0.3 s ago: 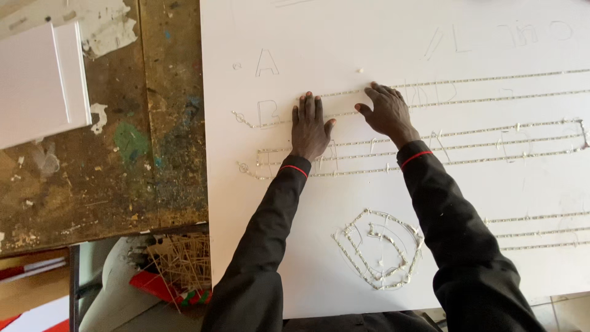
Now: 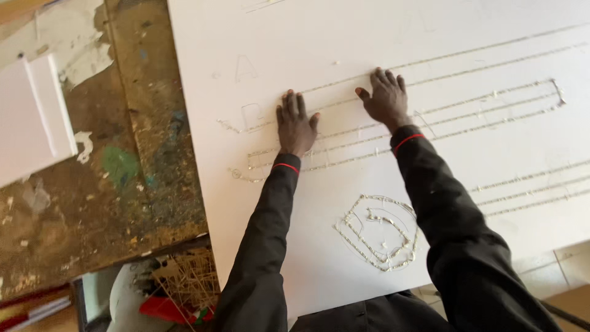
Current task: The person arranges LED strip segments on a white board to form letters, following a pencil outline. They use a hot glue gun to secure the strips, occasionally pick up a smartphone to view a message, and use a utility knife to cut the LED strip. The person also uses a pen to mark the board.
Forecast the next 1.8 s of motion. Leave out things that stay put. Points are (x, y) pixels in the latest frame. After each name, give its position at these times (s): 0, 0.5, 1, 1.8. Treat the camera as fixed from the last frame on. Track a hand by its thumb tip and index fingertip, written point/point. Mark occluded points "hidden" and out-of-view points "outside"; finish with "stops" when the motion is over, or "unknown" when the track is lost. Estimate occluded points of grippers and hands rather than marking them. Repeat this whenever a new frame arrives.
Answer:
left hand: (322, 110)/(300, 89) (358, 107)/(334, 81) outside outside
right hand: (347, 89)/(362, 70) (471, 123)/(481, 110) outside outside

